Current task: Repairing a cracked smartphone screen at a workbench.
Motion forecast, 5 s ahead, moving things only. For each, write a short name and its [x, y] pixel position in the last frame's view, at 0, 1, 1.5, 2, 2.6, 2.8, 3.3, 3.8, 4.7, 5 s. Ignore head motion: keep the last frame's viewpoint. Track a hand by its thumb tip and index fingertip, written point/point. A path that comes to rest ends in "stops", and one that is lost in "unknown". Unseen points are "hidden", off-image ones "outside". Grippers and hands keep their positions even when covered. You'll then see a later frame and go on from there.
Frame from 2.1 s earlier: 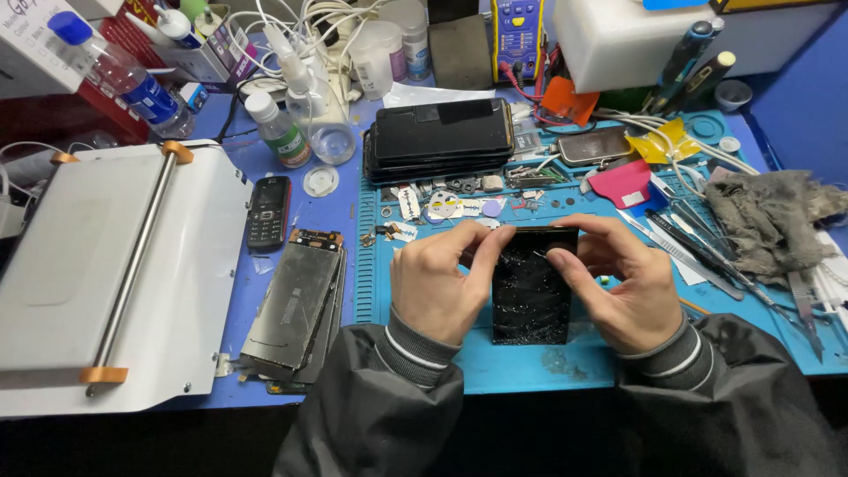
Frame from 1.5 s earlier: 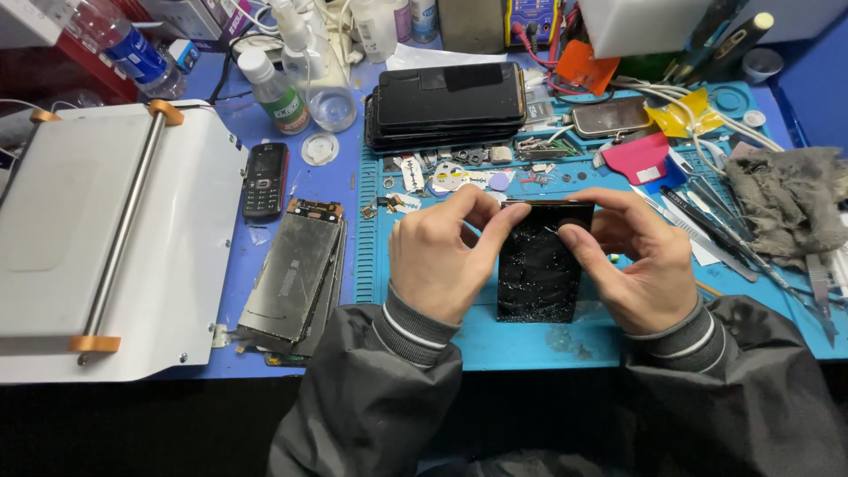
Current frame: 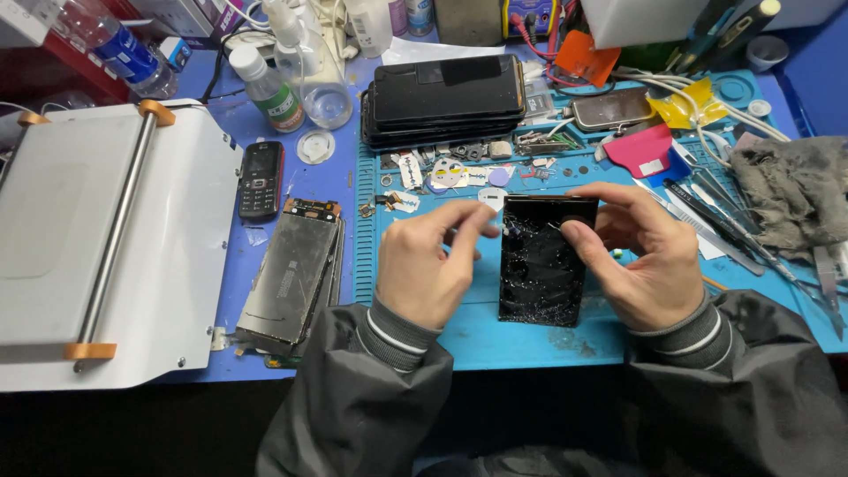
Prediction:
left hand: [486, 210]/[495, 226] [514, 207]/[510, 221] [505, 217]/[500, 222] [509, 210]/[507, 218] [506, 210]/[503, 215] [504, 221]/[497, 219] [514, 208]/[502, 214] [522, 225]/[522, 234] [520, 233]/[502, 225] [504, 207]/[495, 235]

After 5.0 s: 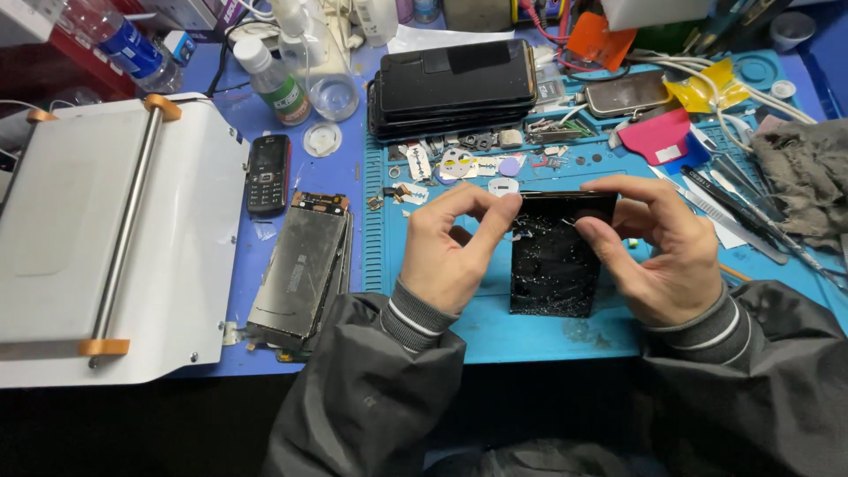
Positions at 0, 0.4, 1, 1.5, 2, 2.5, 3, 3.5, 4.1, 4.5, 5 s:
left hand: [517, 199]/[507, 228] [523, 227]/[515, 220] [527, 222]/[518, 230] [529, 215]/[525, 233] [520, 207]/[506, 249] [527, 216]/[502, 256] [520, 198]/[483, 240] [542, 242]/[550, 206] [529, 223]/[533, 233] [519, 237]/[537, 219] [519, 231]/[507, 250]
right hand: [584, 226]/[595, 187] [584, 224]/[595, 186] [587, 212]/[604, 181] [589, 211]/[598, 184] [585, 211]/[594, 181] [582, 216]/[591, 176] [574, 221]/[599, 168] [576, 218]/[603, 172] stops

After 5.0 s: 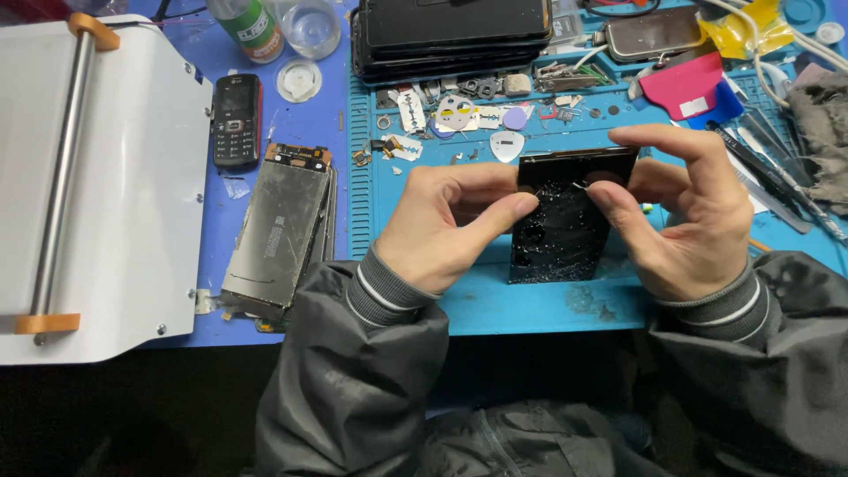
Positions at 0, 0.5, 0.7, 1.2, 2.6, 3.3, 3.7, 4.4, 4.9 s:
left hand: [534, 198]/[518, 220] [534, 206]/[542, 208] [535, 174]/[518, 220] [538, 180]/[500, 221] [522, 180]/[524, 183] [530, 187]/[530, 197] [528, 173]/[533, 182] [518, 157]/[531, 158] [519, 165]/[531, 170]

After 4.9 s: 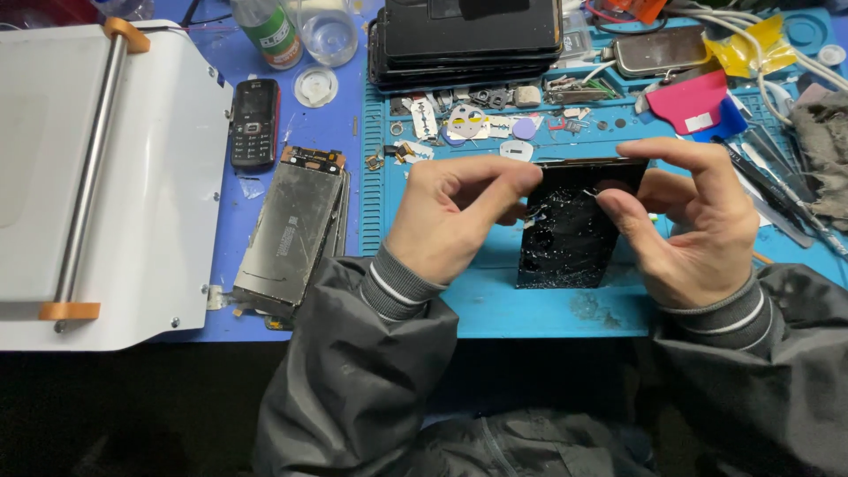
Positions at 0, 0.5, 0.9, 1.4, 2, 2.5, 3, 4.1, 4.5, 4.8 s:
left hand: [530, 174]/[541, 179] [534, 164]/[540, 168] [536, 207]/[539, 207] [533, 208]/[533, 217] [538, 200]/[535, 204] [532, 206]/[530, 209] [559, 164]/[552, 183] [554, 179]/[536, 210] [550, 218]/[561, 187] [551, 194]/[514, 220]

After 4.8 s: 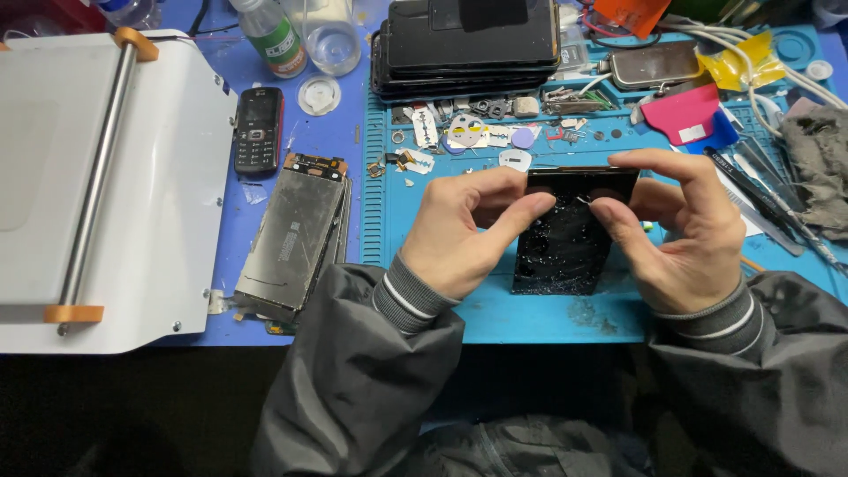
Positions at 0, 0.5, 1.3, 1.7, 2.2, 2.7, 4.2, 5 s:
left hand: [548, 199]/[512, 223] [553, 200]/[532, 224] [551, 228]/[539, 227] [549, 232]/[549, 230] [544, 225]/[552, 217] [548, 226]/[545, 236] [552, 231]/[547, 229] [548, 230]/[549, 227]
right hand: [599, 203]/[626, 160] [601, 208]/[623, 160] [547, 204]/[560, 173] [569, 207]/[549, 170] [546, 215]/[544, 161] [549, 218]/[549, 167] [548, 194]/[541, 159] [552, 213]/[555, 168]

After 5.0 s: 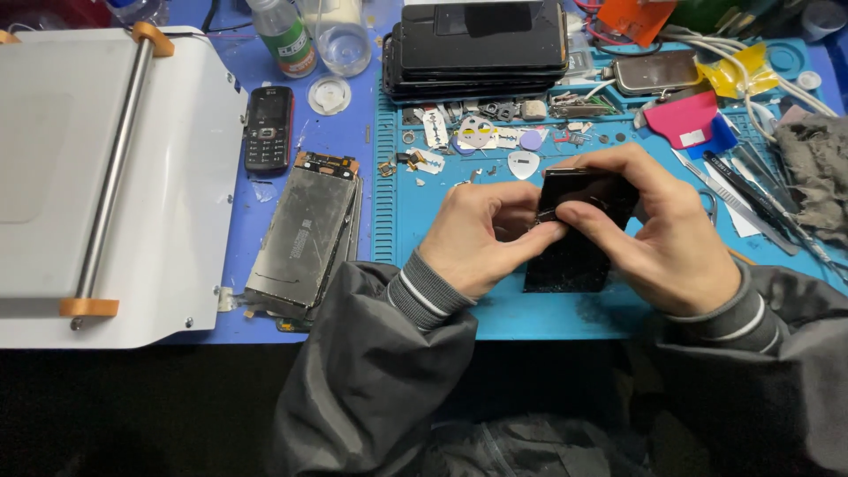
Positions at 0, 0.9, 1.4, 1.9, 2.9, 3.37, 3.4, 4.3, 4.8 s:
right hand: [567, 210]/[570, 167] [569, 199]/[576, 176] [567, 198]/[578, 172] [577, 193]/[585, 168] [585, 191]/[612, 144] [596, 195]/[587, 185] [588, 197]/[580, 183] [608, 202]/[594, 176] [608, 205]/[595, 179]

